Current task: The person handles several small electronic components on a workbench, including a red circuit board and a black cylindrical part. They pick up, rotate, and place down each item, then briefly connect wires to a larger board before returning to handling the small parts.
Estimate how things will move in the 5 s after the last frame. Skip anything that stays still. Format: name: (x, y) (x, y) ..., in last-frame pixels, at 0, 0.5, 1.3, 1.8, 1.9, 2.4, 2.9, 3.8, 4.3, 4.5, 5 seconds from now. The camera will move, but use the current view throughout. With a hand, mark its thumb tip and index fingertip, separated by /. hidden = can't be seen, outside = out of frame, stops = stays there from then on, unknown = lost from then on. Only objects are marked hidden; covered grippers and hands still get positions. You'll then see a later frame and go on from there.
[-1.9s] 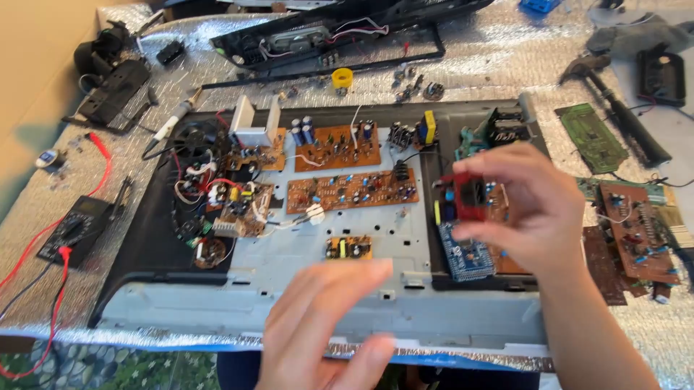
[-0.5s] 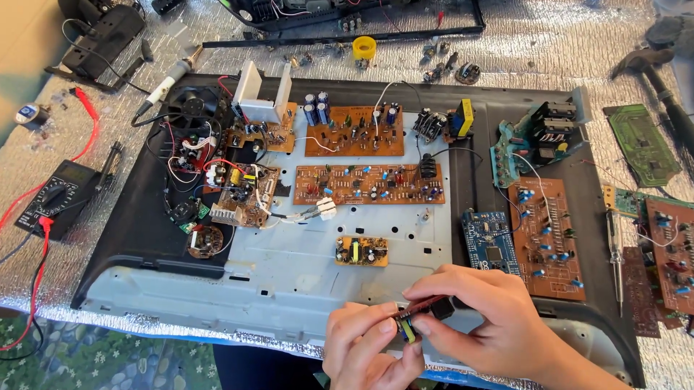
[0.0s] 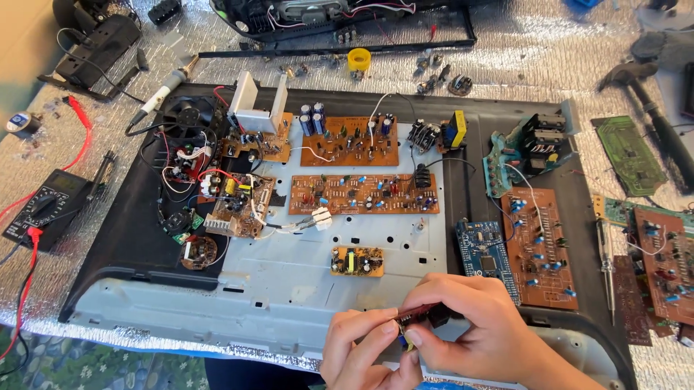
small red circuit board with black socket: (419, 321) (405, 317) (409, 317) (391, 308) (391, 307) (406, 308) (403, 309) (405, 314) stops
left hand: (411, 344)/(393, 321) (394, 337)/(379, 305) (402, 338)/(384, 311) (392, 339)/(358, 298) (392, 339)/(358, 298) (401, 336)/(380, 318) (398, 334)/(377, 315) (398, 337)/(377, 319) (397, 333)/(374, 304) (387, 341)/(374, 303) (380, 340)/(371, 305)
right hand: (409, 326)/(407, 315) (412, 326)/(395, 306) (404, 324)/(403, 312) (415, 307)/(387, 285) (415, 308)/(387, 286) (403, 314)/(395, 286) (403, 313)/(397, 287) (401, 319)/(406, 302) (400, 317)/(405, 302) (400, 320)/(405, 303) (397, 325)/(407, 307)

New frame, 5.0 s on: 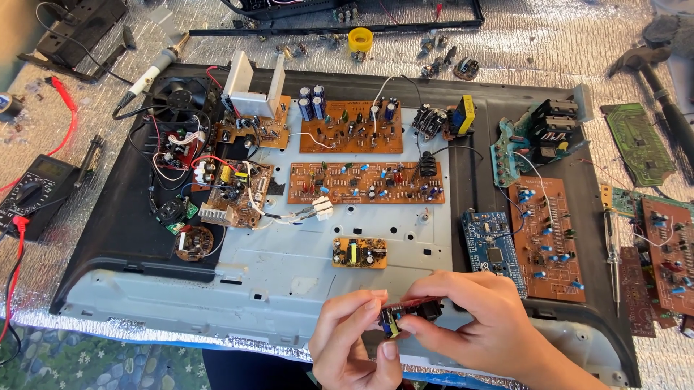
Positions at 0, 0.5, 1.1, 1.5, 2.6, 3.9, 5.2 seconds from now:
small red circuit board with black socket: (408, 313) (408, 311) (406, 312) (406, 315) (404, 311) (390, 302) (394, 308)
left hand: (386, 336)/(376, 300) (387, 333)/(375, 295) (385, 333)/(374, 301) (385, 333)/(374, 307) (385, 331)/(374, 304) (382, 338)/(350, 287) (362, 332)/(351, 282)
right hand: (403, 320)/(413, 302) (401, 317)/(413, 297) (398, 324)/(411, 301) (395, 327)/(406, 305) (398, 319)/(406, 299) (428, 310)/(417, 261) (401, 347)/(403, 277)

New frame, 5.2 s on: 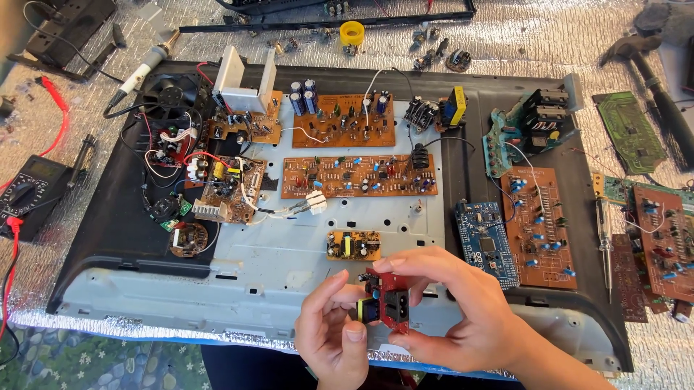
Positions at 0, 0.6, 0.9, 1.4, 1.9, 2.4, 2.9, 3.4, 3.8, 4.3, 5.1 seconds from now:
small red circuit board with black socket: (387, 300) (391, 286) (394, 284) (391, 288) (397, 288) (379, 293) (279, 238) stops
round brown circuit board with black wire: (188, 239) (188, 239) (188, 239) (188, 239) (188, 239) (188, 239) (178, 245) (167, 252) (296, 320) (386, 335) (395, 331)
left hand: (355, 324)/(344, 276) (375, 301)/(374, 279) (375, 305)/(378, 283) (372, 324)/(372, 290) (392, 321)/(370, 286) (381, 341)/(353, 310) (224, 263)/(192, 236) (169, 248)/(155, 240) (297, 352)/(266, 317) (390, 379)/(367, 330) (358, 345)/(365, 335)
right hand: (393, 338)/(394, 269) (395, 306)/(408, 263) (423, 278)/(415, 263) (421, 278)/(413, 261) (419, 317)/(404, 263) (407, 355)/(380, 267) (427, 269)/(413, 227) (445, 282)/(432, 250) (406, 358)/(414, 267) (399, 355)/(401, 306) (403, 350)/(412, 301)

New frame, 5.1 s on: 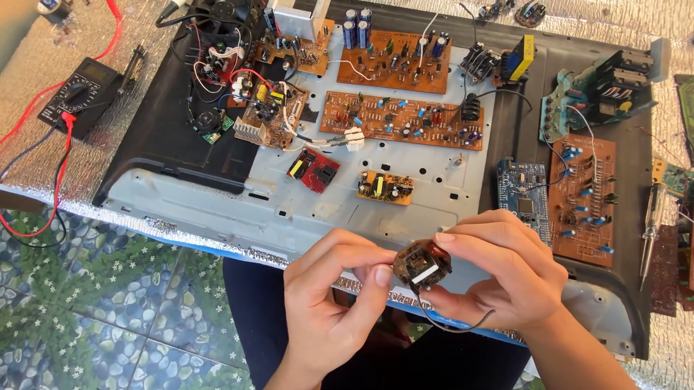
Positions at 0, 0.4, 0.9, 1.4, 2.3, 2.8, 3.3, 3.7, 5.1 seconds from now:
round brown circuit board with black wire: (422, 264) (404, 267) (403, 264) (403, 267) (402, 268) (412, 270) (402, 273) (409, 270) (393, 274)
left hand: (386, 265)/(394, 259) (382, 255)/(384, 256) (373, 252)/(380, 253) (374, 256)/(381, 260) (371, 258)/(378, 262) (385, 270)/(390, 268) (375, 269)/(381, 273) (377, 267)/(388, 264) (368, 265)/(374, 266)
right hand: (427, 282)/(445, 238) (428, 280)/(430, 255) (425, 272)/(423, 251) (423, 276)/(421, 253) (420, 277)/(422, 250) (427, 278)/(430, 249) (422, 281)/(420, 256) (424, 278)/(427, 251) (415, 278)/(412, 260)

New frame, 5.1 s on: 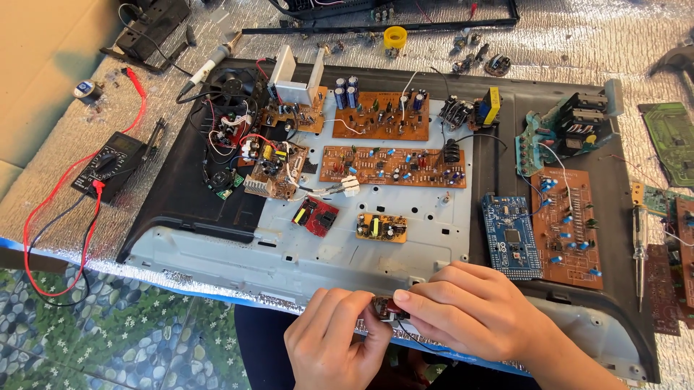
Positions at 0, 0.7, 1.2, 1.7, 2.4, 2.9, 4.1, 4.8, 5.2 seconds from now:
round brown circuit board with black wire: (388, 309) (423, 314) (436, 295) (450, 292) (432, 284) (532, 207) (486, 225) (487, 230) (239, 224)
left hand: (364, 301)/(370, 302) (323, 353)/(338, 369) (224, 305)/(152, 294) (361, 342)/(373, 338) (421, 328)/(415, 261) (564, 226)/(599, 166) (501, 226)/(507, 186) (490, 254)/(488, 212) (242, 233)/(219, 219)
right hand: (407, 311)/(402, 294) (440, 333)/(427, 282) (445, 317)/(443, 261) (457, 320)/(455, 257) (444, 308)/(443, 252) (595, 223)/(585, 207) (523, 219)/(510, 203) (527, 220)/(501, 219) (495, 249)/(474, 247)

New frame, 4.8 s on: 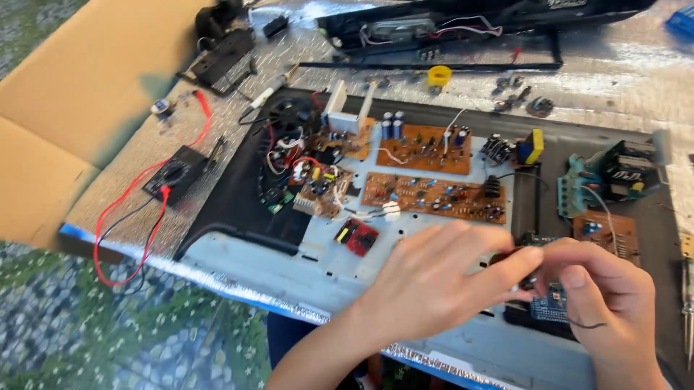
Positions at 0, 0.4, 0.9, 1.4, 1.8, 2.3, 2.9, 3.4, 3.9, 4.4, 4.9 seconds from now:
round brown circuit board with black wire: (523, 271) (283, 239) (300, 233) stops
black cylindrical motor on small green board: (276, 198) (276, 198) (276, 198) (264, 201) (253, 213) (250, 202) (265, 208) hidden hidden hidden hidden
left hand: (527, 295)/(527, 255) (288, 249)/(270, 234) (275, 226)/(267, 215) (272, 213)/(240, 170) (259, 223)/(229, 196) (256, 216)/(218, 176) (265, 222)/(244, 186) (296, 251)/(288, 208) (295, 236)/(286, 204) (296, 230)/(286, 205) (301, 230)/(292, 206)
right hand: (565, 266)/(538, 262) (531, 291)/(509, 286) (507, 292)/(488, 295) (495, 300)/(478, 297) (498, 314)/(481, 309) (485, 323)/(472, 319) (489, 318)/(471, 308) (351, 232)/(349, 232) (302, 183)/(311, 189) (312, 186)/(318, 185) (307, 186)/(317, 189)

